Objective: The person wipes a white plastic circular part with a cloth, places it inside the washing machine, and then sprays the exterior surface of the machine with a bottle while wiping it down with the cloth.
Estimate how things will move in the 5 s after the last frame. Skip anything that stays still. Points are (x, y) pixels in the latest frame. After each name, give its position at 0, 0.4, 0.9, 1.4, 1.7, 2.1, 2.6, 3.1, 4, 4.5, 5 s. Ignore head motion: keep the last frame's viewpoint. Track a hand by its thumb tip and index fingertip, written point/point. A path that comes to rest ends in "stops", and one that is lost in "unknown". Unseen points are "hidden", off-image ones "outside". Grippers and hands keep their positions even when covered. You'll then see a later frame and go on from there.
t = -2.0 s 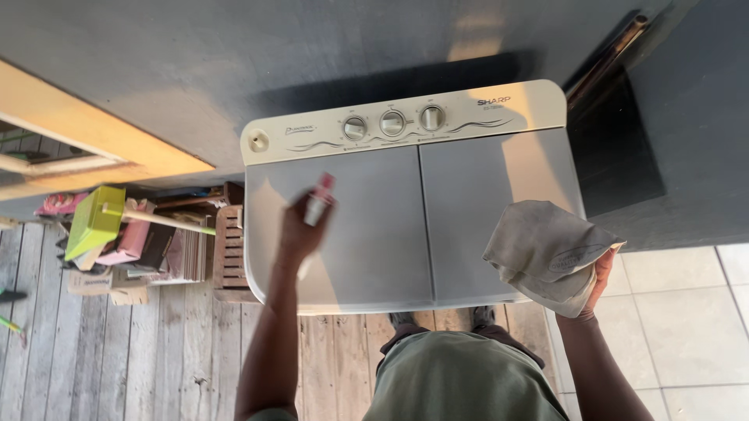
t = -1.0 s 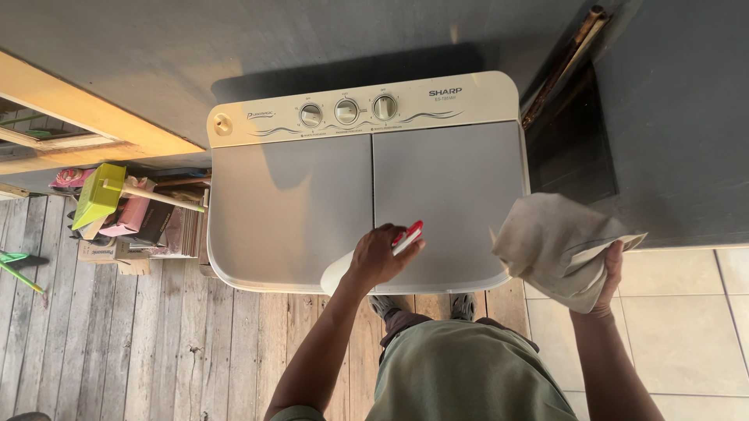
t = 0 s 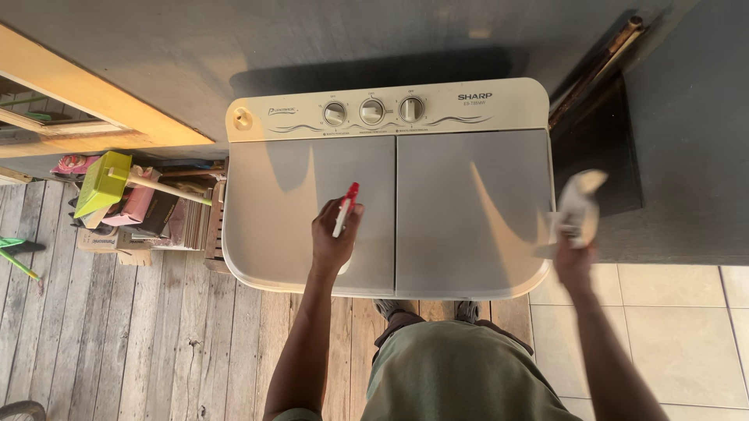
white spray bottle with red nozzle: (343, 222) (335, 228) (327, 224) (352, 226) (349, 222) (355, 225) (353, 228) (349, 229) (343, 225) (348, 228) (342, 234)
beige cleaning cloth: (575, 213) (533, 213) (437, 161) (437, 158) (493, 162) (423, 170) (501, 165) (523, 153) (452, 267) (424, 262) (450, 193)
left hand: (360, 206)/(356, 207) (347, 214)/(347, 209) (338, 212)/(339, 205) (365, 220)/(357, 207) (364, 215)/(355, 204) (371, 218)/(362, 204) (368, 222)/(358, 208) (366, 220)/(355, 206) (357, 217)/(347, 202) (364, 221)/(348, 205) (351, 225)/(346, 209)
right hand: (557, 227)/(577, 213) (491, 219)/(508, 186) (422, 194)/(413, 168) (416, 175)/(413, 144) (484, 182)/(478, 153) (411, 195)/(394, 176) (479, 174)/(472, 163) (490, 186)/(487, 164) (443, 304)/(433, 287) (415, 295)/(397, 280) (436, 227)/(414, 199)

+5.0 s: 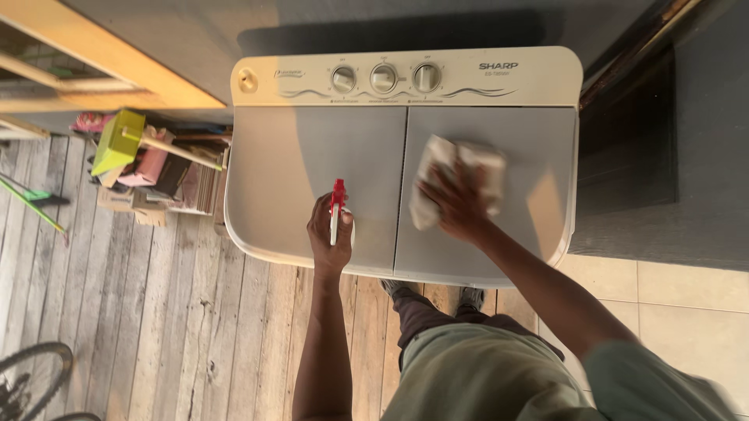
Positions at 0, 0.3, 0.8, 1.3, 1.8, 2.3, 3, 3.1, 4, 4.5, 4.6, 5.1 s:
white spray bottle with red nozzle: (337, 219) (336, 219) (331, 221) (326, 219) (327, 215) (327, 215) (335, 215) (334, 215) (351, 210) stops
beige cleaning cloth: (458, 180) (476, 154) (416, 138) (532, 137) (518, 154) (428, 200) (529, 124) (507, 143) (501, 217) (498, 249) (517, 211) (509, 244)
left hand: (346, 210)/(343, 193) (346, 212)/(340, 193) (337, 214)/(337, 195) (325, 210)/(332, 194) (328, 207)/(331, 191) (333, 207)/(332, 191) (342, 208)/(341, 190) (342, 208)/(342, 191) (368, 205)/(354, 189) stops
right hand: (441, 215)/(419, 184) (463, 178)/(454, 154) (398, 159)/(386, 137) (493, 140)/(500, 137) (449, 198)/(433, 185) (415, 212)/(401, 200) (501, 146)/(495, 122) (485, 152)/(481, 130) (502, 226)/(490, 202) (493, 270)/(482, 246) (513, 229)/(508, 203) (505, 253)/(487, 236)

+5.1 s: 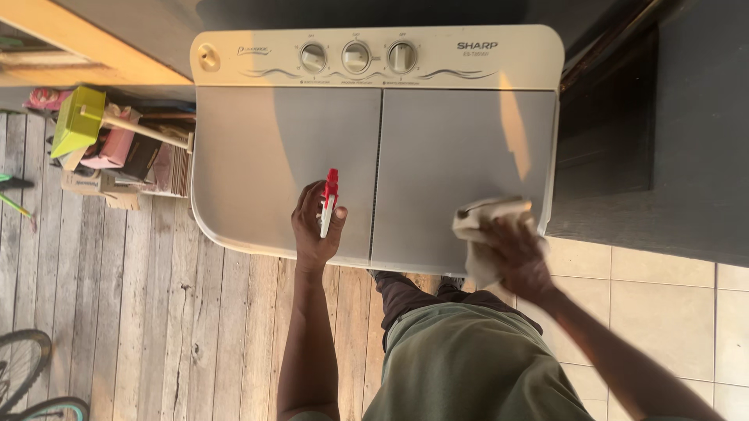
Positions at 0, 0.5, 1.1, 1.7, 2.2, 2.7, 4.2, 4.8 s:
white spray bottle with red nozzle: (328, 210) (326, 213) (313, 216) (296, 213) (299, 215) (293, 214) (314, 209) (322, 212)
beige cleaning cloth: (495, 235) (525, 202) (411, 192) (390, 123) (531, 135) (409, 121) (536, 93) (544, 104)
left hand: (345, 205)/(330, 182) (343, 209)/(330, 185) (324, 210)/(320, 187) (293, 211)/(305, 187) (295, 208)/(307, 186) (292, 209)/(306, 187) (319, 201)/(316, 180) (337, 204)/(329, 183)
right hand: (491, 244)/(473, 227) (512, 229)/(492, 203) (418, 208)/(404, 189) (376, 158)/(359, 133) (498, 158)/(500, 130) (402, 141)/(382, 125) (513, 141)/(513, 99) (535, 144)/(542, 107)

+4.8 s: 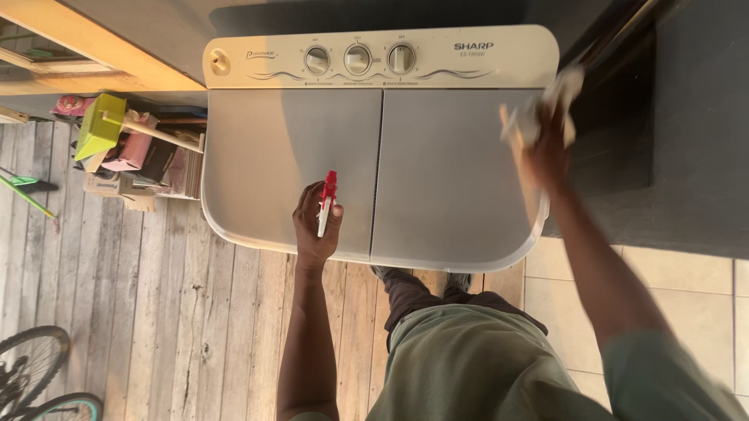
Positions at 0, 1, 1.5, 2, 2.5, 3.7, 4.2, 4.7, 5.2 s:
white spray bottle with red nozzle: (325, 210) (308, 215) (299, 215) (257, 218) (222, 210) (246, 264) (196, 234) (206, 217) (194, 220)
beige cleaning cloth: (545, 115) (387, 220) (548, 175) (540, 151) (537, 167) (511, 208) (278, 204) (429, 191) (287, 125)
left hand: (340, 203)/(333, 183) (305, 209)/(314, 186) (301, 199)/(310, 188) (293, 191)/(285, 201) (249, 188)/(248, 194) (256, 259)/(259, 252) (206, 228)/(205, 220) (216, 212)/(217, 203) (205, 214)/(205, 206)
right hand: (536, 153)/(544, 117) (375, 259)/(356, 227) (513, 200)/(517, 162) (504, 164)/(525, 126) (500, 174)/(528, 137) (485, 247)/(485, 201) (261, 238)/(243, 205) (408, 212)/(412, 179) (285, 143)/(275, 139)

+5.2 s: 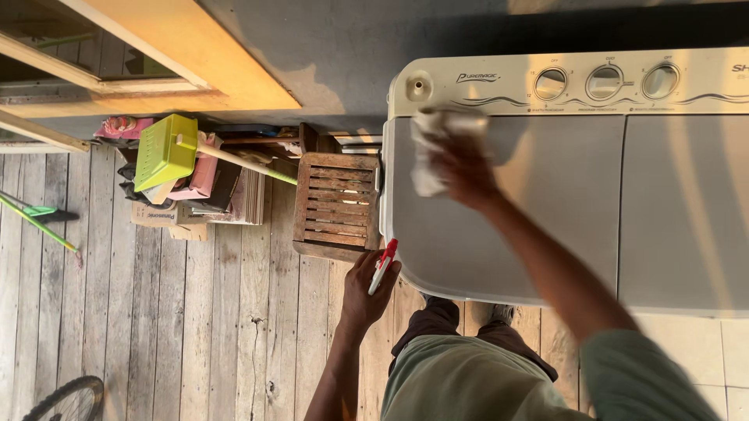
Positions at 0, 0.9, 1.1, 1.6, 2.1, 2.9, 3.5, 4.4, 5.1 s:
white spray bottle with red nozzle: (382, 270) (374, 281) (380, 280) (377, 284) (366, 291) (412, 295) (400, 284) (410, 289) (392, 290)
beige cleaning cloth: (447, 150) (413, 135) (531, 142) (445, 141) (410, 192) (600, 279) (421, 151) (594, 252) (430, 180)
left hand: (398, 263)/(390, 252) (390, 274)/(380, 263) (398, 274)/(388, 261) (392, 278)/(384, 267) (379, 280)/(376, 275) (425, 280)/(419, 271) (414, 276)/(404, 264) (426, 278)/(419, 269) (406, 280)/(396, 269)
right hand: (439, 170)/(434, 166) (404, 153)/(396, 146) (530, 163)/(515, 148) (425, 160)/(416, 136) (397, 236)/(381, 203) (576, 319)/(556, 296) (397, 168)/(388, 144) (586, 272)/(559, 248) (408, 202)/(395, 179)

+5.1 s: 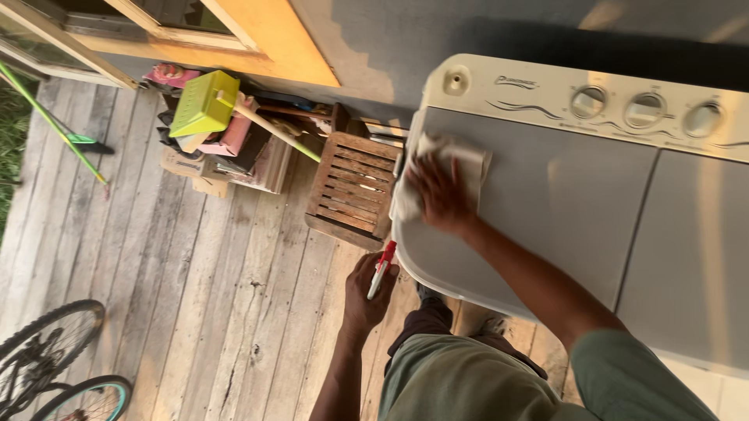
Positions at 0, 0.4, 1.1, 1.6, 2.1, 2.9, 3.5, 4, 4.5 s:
white spray bottle with red nozzle: (380, 272) (382, 273) (383, 276) (383, 266) (374, 265) (363, 266) (366, 270) (383, 281) (427, 290)
beige cleaning cloth: (442, 177) (449, 143) (587, 180) (526, 170) (464, 176) (404, 231) (418, 240) (431, 254) (497, 228)
left hand: (396, 265)/(389, 253) (398, 266)/(395, 253) (398, 269)/(396, 258) (399, 261)/(396, 250) (388, 259)/(384, 248) (379, 260)/(373, 248) (382, 265)/(376, 254) (399, 276)/(393, 263) (446, 288)/(440, 274)
right hand: (416, 195)/(408, 170) (437, 158)/(430, 147) (549, 170)/(558, 148) (500, 188)/(495, 166) (500, 196)/(498, 170) (420, 183)/(404, 168) (424, 215)/(411, 205) (432, 241)/(424, 236) (481, 251)/(479, 245)

